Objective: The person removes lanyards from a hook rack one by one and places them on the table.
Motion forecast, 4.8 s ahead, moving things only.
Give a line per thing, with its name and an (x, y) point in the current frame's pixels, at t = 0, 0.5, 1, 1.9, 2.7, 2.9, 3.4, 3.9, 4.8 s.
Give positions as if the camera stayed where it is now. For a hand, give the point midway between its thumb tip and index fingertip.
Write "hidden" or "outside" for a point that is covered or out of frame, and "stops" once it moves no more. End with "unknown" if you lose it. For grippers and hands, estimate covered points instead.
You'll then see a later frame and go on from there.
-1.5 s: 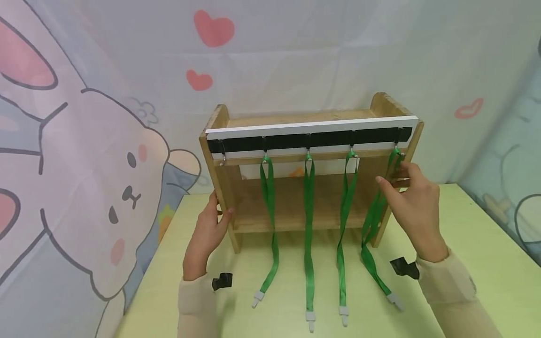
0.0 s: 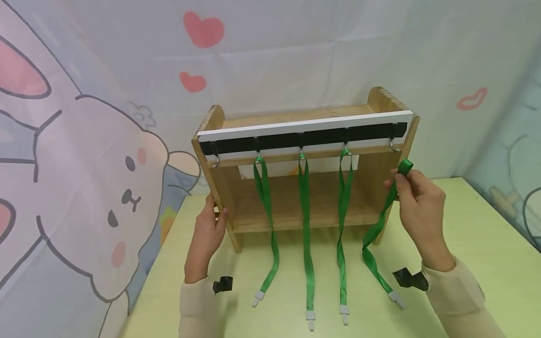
green lanyard with white clip: (374, 233) (381, 239) (387, 252) (385, 276) (375, 283) (374, 284) (373, 285) (370, 290) (366, 294)
right hand: (384, 175) (389, 186) (383, 202) (376, 232) (362, 253) (360, 256) (357, 264) (358, 263) (360, 231)

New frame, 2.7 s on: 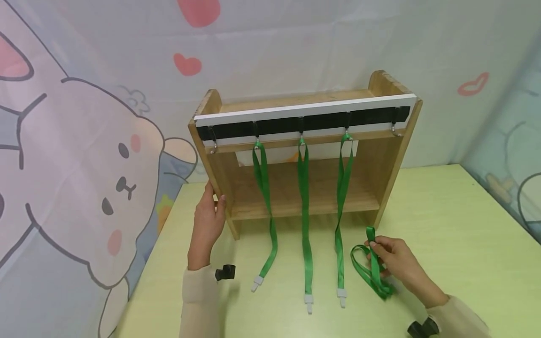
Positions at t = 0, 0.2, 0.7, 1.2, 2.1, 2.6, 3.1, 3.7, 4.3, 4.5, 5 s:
green lanyard with white clip: (372, 269) (370, 269) (369, 270) (367, 274) (351, 277) stops
right hand: (360, 240) (358, 243) (355, 250) (355, 250) (359, 219) (363, 184) (352, 166) (336, 160) stops

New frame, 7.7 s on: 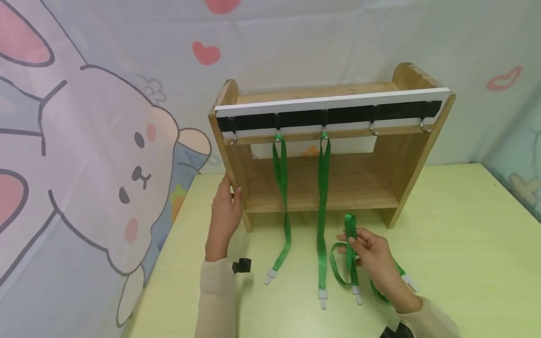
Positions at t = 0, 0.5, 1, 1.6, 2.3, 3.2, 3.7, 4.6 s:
green lanyard with white clip: (347, 258) (343, 262) (341, 265) (340, 268) (338, 277) stops
right hand: (338, 231) (337, 243) (336, 245) (340, 247) (344, 221) (343, 171) (325, 166) (311, 173)

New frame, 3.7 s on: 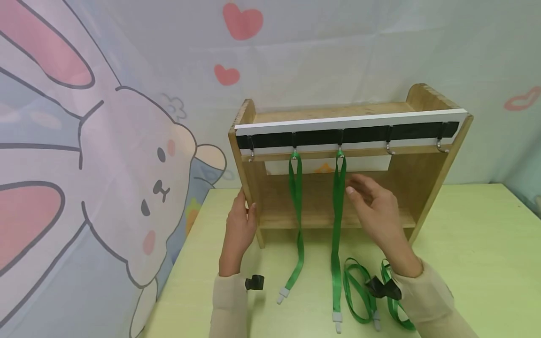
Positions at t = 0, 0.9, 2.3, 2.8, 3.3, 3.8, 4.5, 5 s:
green lanyard with white clip: (336, 237) (335, 237) (337, 252) (337, 258) (334, 262) (330, 264) (327, 269) (327, 273)
right hand: (340, 182) (326, 189) (327, 220) (326, 231) (322, 244) (321, 249) (321, 257) (322, 261)

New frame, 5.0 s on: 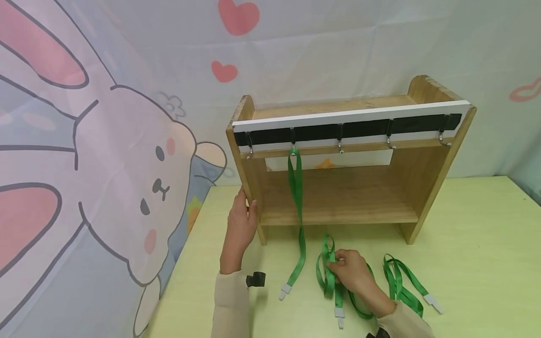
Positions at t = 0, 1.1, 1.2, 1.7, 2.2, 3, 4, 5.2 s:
green lanyard with white clip: (328, 269) (328, 271) (328, 271) (329, 273) (328, 277) (313, 285) stops
right hand: (323, 257) (324, 260) (325, 260) (331, 261) (331, 255) (313, 222) (298, 173) (287, 179)

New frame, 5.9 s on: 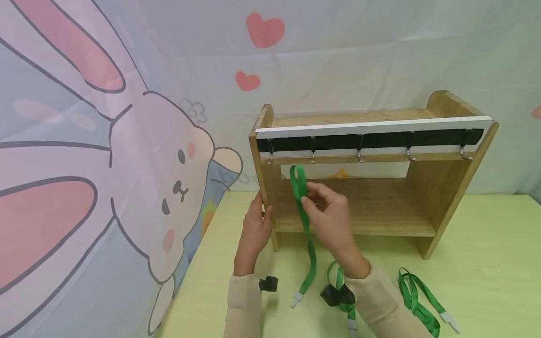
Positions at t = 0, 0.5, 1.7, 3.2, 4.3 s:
green lanyard with white clip: (308, 236) (303, 241) (301, 261) (299, 272) (300, 276)
right hand: (298, 191) (291, 206) (297, 239) (303, 254) (306, 246)

